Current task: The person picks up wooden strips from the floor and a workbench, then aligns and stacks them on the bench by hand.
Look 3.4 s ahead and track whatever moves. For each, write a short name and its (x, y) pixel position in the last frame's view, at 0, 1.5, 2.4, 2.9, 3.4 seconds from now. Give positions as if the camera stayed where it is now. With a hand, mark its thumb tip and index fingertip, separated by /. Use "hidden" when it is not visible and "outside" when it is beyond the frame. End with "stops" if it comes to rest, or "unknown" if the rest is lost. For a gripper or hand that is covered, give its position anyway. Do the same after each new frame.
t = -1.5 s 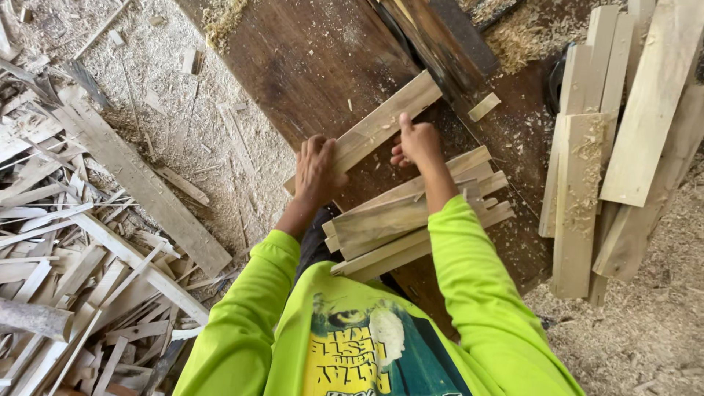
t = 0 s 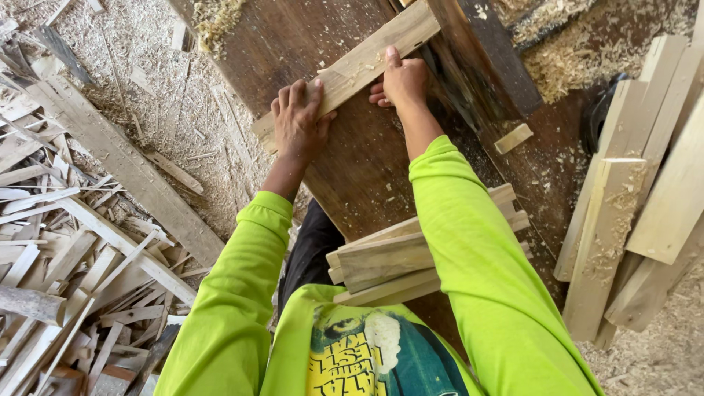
light wooden plank: (347, 75) (363, 157) (363, 99) (338, 63) (378, 181)
left hand: (334, 116)/(318, 82) (353, 183)/(339, 146) (354, 132)/(345, 102) (331, 98)/(321, 66) (357, 214)/(344, 180)
right hand: (389, 45)/(381, 75) (389, 145)/(399, 150) (395, 80)/(383, 105) (371, 42)/(363, 69) (421, 271)/(418, 280)

